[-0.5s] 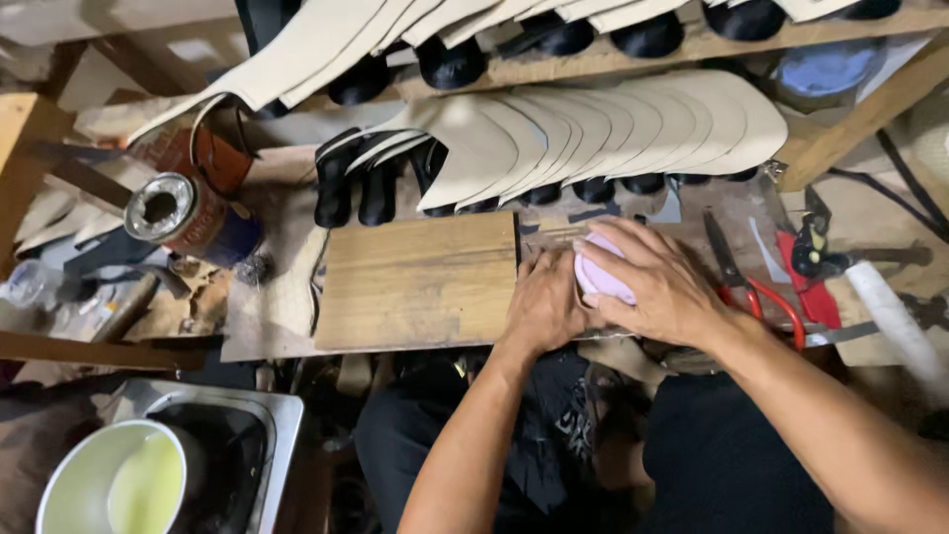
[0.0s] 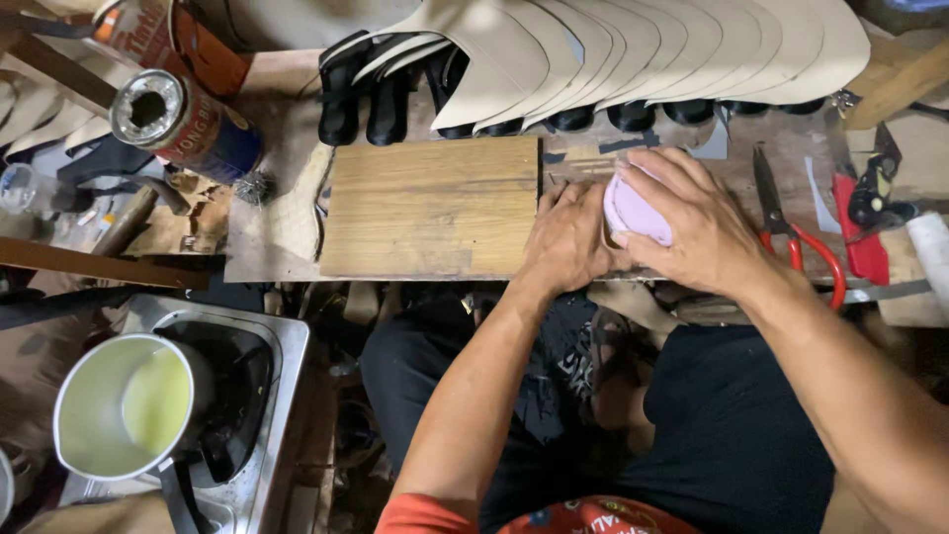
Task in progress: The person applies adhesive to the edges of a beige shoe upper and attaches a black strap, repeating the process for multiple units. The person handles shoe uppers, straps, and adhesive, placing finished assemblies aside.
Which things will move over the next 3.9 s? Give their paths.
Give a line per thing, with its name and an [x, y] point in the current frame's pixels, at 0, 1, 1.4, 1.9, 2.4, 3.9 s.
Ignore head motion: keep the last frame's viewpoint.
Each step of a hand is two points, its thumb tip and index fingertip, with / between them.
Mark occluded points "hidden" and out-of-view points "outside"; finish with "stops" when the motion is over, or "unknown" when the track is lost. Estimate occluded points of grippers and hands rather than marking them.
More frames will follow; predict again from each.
container with lilac lid: [639, 209] [644, 206] [640, 204] [646, 206] [643, 205] outside
left hand: [631, 261]/[610, 184] [640, 263]/[608, 182] [636, 264]/[610, 182] [637, 267]/[607, 182] [637, 264]/[605, 181] [644, 255]/[627, 197]
right hand: [623, 241]/[624, 168] [632, 248]/[628, 162] [633, 244]/[636, 159] [628, 244]/[648, 151] [625, 246]/[640, 160] [913, 132]/outside

